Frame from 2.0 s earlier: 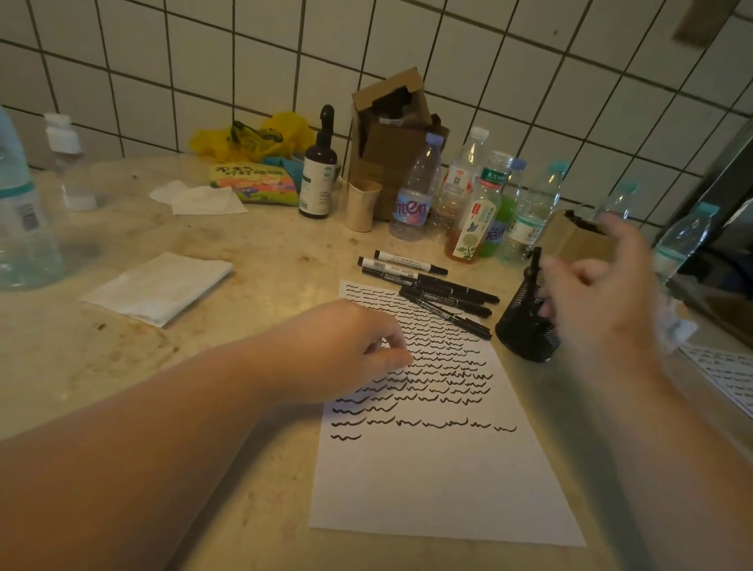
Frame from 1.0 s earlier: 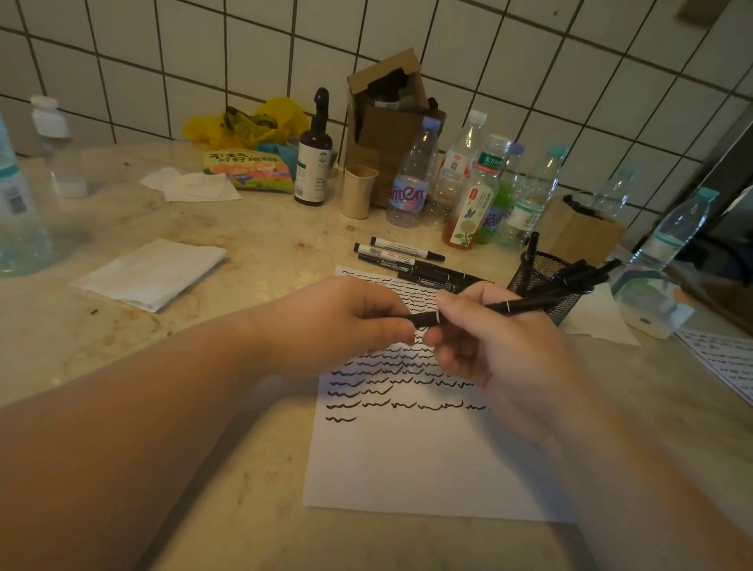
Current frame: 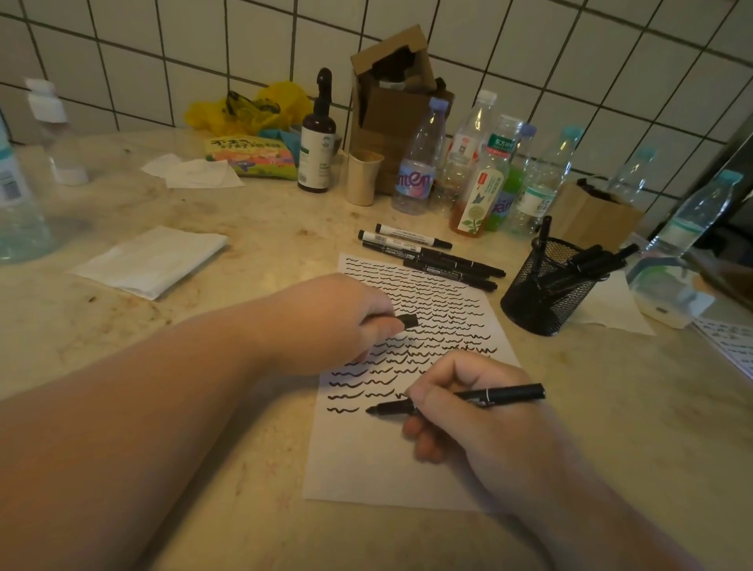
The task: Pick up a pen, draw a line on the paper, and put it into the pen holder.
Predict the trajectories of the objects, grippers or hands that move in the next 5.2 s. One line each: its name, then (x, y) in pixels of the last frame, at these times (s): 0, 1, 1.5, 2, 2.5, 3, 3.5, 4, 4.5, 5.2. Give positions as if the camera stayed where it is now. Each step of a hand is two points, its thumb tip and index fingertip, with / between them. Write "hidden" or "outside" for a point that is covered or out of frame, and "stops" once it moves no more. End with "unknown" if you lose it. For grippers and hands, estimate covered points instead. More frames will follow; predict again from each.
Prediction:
black marker pen: (459, 399) (506, 349) (480, 350) (643, 247) hidden hidden hidden hidden hidden hidden
black marker pen: (453, 274) (453, 274) (453, 274) (453, 274) (453, 274) (444, 271) (441, 292) (503, 315) (556, 349) (479, 381)
left hand: (407, 322)/(383, 343) (403, 322)/(411, 339) (410, 317)/(407, 346) (425, 308)/(423, 313) (421, 315)/(415, 321) (420, 319)/(413, 323) (418, 318)/(412, 323) (426, 321)/(421, 332) (397, 364)/(377, 386) (406, 345)/(387, 347)
right hand: (409, 384)/(405, 399) (501, 337)/(468, 334) (484, 353)/(454, 342) (643, 247)/(618, 236) (585, 206)/(596, 186) (460, 281)/(458, 265) (460, 299)/(450, 293) (452, 317)/(456, 325) (518, 339)/(495, 358) (436, 377)/(435, 394)

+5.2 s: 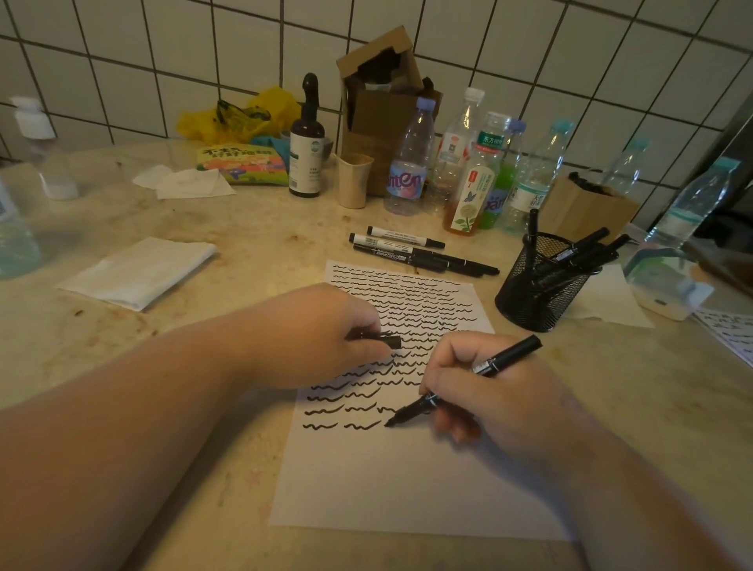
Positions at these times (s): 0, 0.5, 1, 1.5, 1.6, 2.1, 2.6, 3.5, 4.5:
black marker pen: (465, 381) (508, 344) (469, 332) (452, 330) (442, 329) (611, 222) hidden hidden hidden
black marker pen: (399, 258) (399, 258) (399, 258) (399, 258) (399, 258) (399, 258) (399, 258) (399, 250) (521, 360)
left hand: (394, 348)/(376, 350) (390, 345)/(381, 345) (402, 336)/(405, 334) (397, 341)/(401, 339) (397, 341)/(407, 332) (399, 332)/(408, 317) (400, 334)/(411, 322) (398, 333)/(404, 325) (396, 318)/(382, 347)
right hand: (422, 378)/(422, 396) (468, 329)/(463, 357) (458, 320)/(445, 323) (444, 319)/(435, 324) (441, 316)/(429, 319) (609, 203)/(589, 212) (487, 215)/(483, 199) (417, 264)/(425, 256) (474, 337)/(480, 378)

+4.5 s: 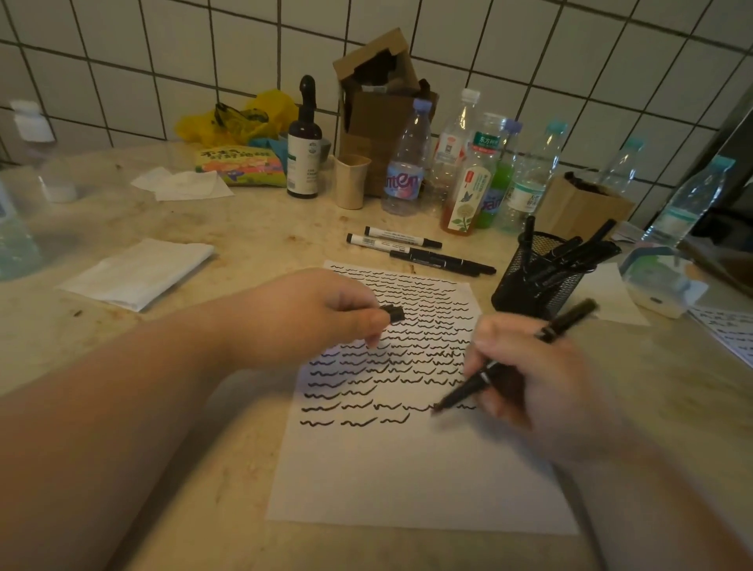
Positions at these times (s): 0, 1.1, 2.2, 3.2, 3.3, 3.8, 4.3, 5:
black marker pen: (514, 357) (520, 342) (463, 338) hidden hidden hidden hidden hidden
black marker pen: (435, 263) (435, 263) (435, 263) (435, 263) (435, 263) (426, 270) (455, 294) (502, 385)
left hand: (391, 316)/(377, 345) (390, 343)/(384, 348) (397, 344)/(387, 372) (405, 326)/(403, 328) (406, 326)/(403, 331) (401, 325)/(401, 327) (419, 341)/(421, 334) (419, 416)/(397, 447)
right hand: (468, 334)/(473, 375) (477, 321)/(473, 356) (445, 333)/(435, 337) (543, 198)/(544, 188) (474, 242)/(466, 232) (445, 275)/(440, 258) (434, 306)/(437, 298) (480, 377)/(466, 391)

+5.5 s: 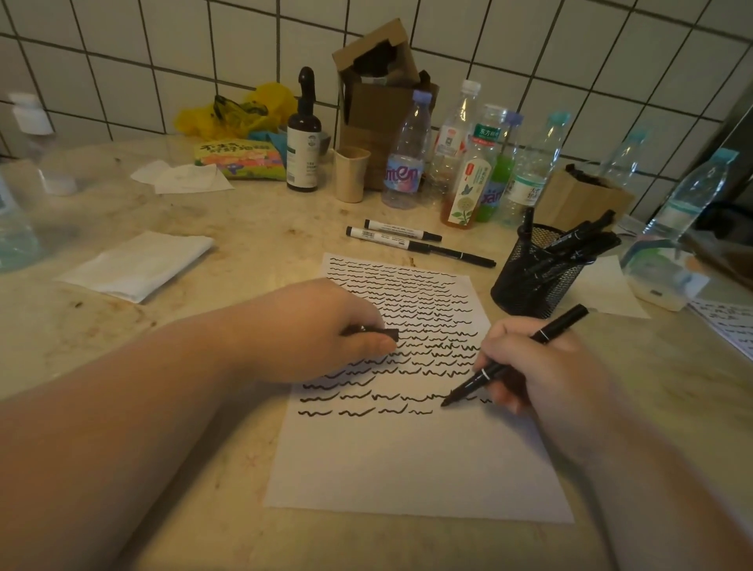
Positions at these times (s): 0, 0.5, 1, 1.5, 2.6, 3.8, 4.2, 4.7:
black marker pen: (515, 356) (513, 360) (532, 332) (479, 332) (451, 333) hidden hidden hidden
black marker pen: (456, 254) (456, 254) (456, 254) (456, 254) (456, 254) (456, 254) (440, 253) (436, 231)
left hand: (394, 342)/(383, 348) (393, 338)/(381, 345) (389, 335)/(397, 332) (398, 338)/(409, 329) (402, 305)/(407, 323) (402, 319)/(403, 319) stops
right hand: (481, 344)/(477, 374) (477, 351)/(476, 379) (495, 312)/(486, 336) (474, 332)/(455, 322) (458, 330)/(435, 319) (458, 229)/(451, 216) (457, 268)/(453, 252) (455, 241)/(454, 231)

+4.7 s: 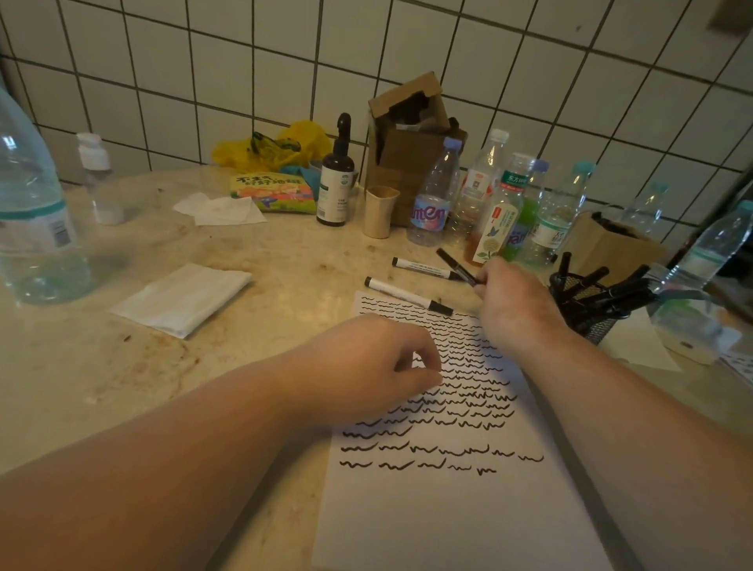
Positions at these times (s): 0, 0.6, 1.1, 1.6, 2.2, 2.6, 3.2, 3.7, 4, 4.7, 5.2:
black marker pen: (467, 276) (520, 382) (585, 430) (571, 410) (568, 410) (584, 386) (544, 387) (515, 398) (492, 413) (590, 321) (609, 283)
left hand: (444, 370)/(444, 366) (464, 392)/(456, 393) (452, 431)/(427, 470) (432, 384)/(418, 387) (432, 383)/(416, 386) (435, 377)/(437, 380) (439, 380)/(442, 387) (442, 378)/(440, 390) (448, 388)/(442, 412) (427, 340)/(425, 355) (436, 352)/(430, 366)
right hand: (486, 286)/(484, 276) (514, 386)/(491, 375) (575, 420)/(555, 425) (532, 378)/(541, 424) (526, 386)/(537, 424) (552, 359)/(535, 383) (545, 381)/(526, 373) (519, 382)/(490, 381) (498, 400)/(486, 402) (603, 344)/(593, 318) (611, 283)/(609, 287)

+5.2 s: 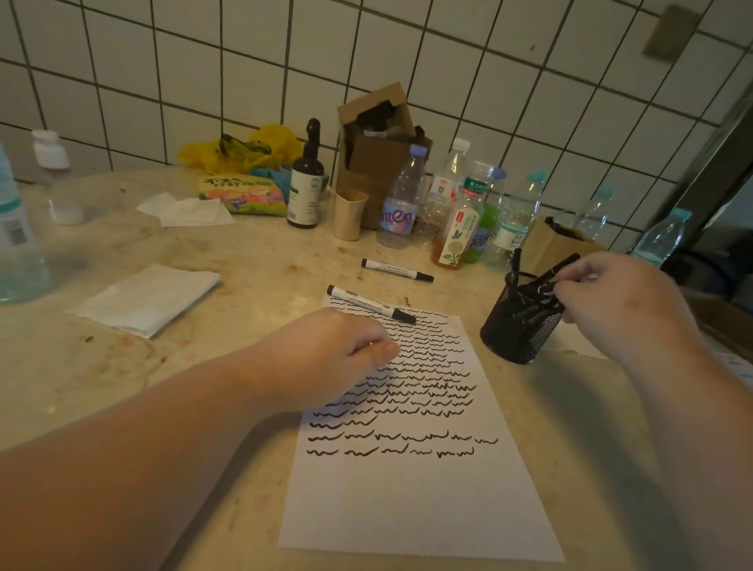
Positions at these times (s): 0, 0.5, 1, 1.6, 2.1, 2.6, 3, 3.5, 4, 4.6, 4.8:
white marker with black cap: (371, 305) (371, 305) (373, 305) (438, 351) (477, 365) (524, 364) (536, 407) (531, 411) (554, 391) (466, 385) (458, 392)
left hand: (400, 345)/(395, 359) (402, 349)/(399, 364) (400, 348)/(379, 370) (404, 362)/(397, 366) (428, 373)/(432, 375) (402, 367)/(392, 381) (396, 378)/(378, 379) (395, 380)/(379, 381) (398, 381)/(386, 378) (404, 383)/(412, 375) (407, 382)/(409, 388)
right hand: (555, 280)/(553, 283) (472, 257)/(471, 239) (379, 308)/(381, 293) (439, 368)/(425, 361) (446, 354)/(438, 360) (490, 338)/(496, 380) (507, 384)/(518, 421) (498, 393)/(507, 425) (525, 365)/(528, 399) (480, 380)/(455, 374) (470, 386)/(449, 381)

